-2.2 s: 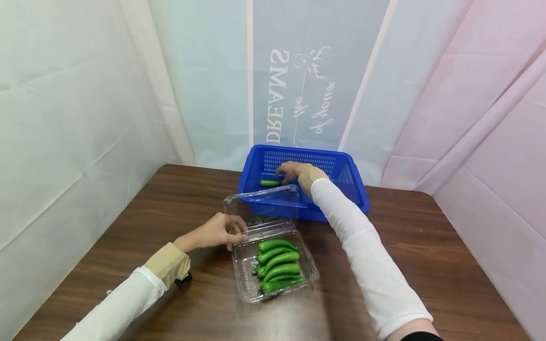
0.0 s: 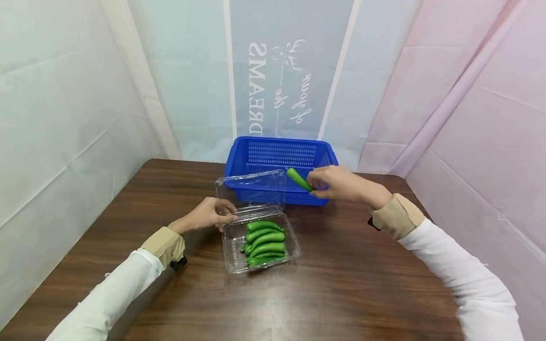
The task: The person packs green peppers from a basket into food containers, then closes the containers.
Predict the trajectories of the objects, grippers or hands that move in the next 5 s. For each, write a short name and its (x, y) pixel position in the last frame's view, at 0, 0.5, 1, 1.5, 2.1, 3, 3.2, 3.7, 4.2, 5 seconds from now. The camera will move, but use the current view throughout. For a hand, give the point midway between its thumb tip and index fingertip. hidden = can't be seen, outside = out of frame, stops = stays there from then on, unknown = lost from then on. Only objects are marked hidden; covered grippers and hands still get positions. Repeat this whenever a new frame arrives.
green pepper: (299, 180) (275, 224) (265, 251) (267, 252) (267, 252) hidden hidden hidden hidden hidden
clear plastic clamshell container: (258, 224) (259, 223) (258, 223) (262, 222) (266, 223) (276, 225) (277, 224) (277, 224) (277, 225) hidden
left hand: (239, 219) (241, 218) (242, 218) (244, 216) (251, 210) (250, 209) (249, 216) (249, 224) (250, 227) unknown
right hand: (316, 194) (295, 231) (284, 253) (284, 205) (297, 189) (309, 244) stops

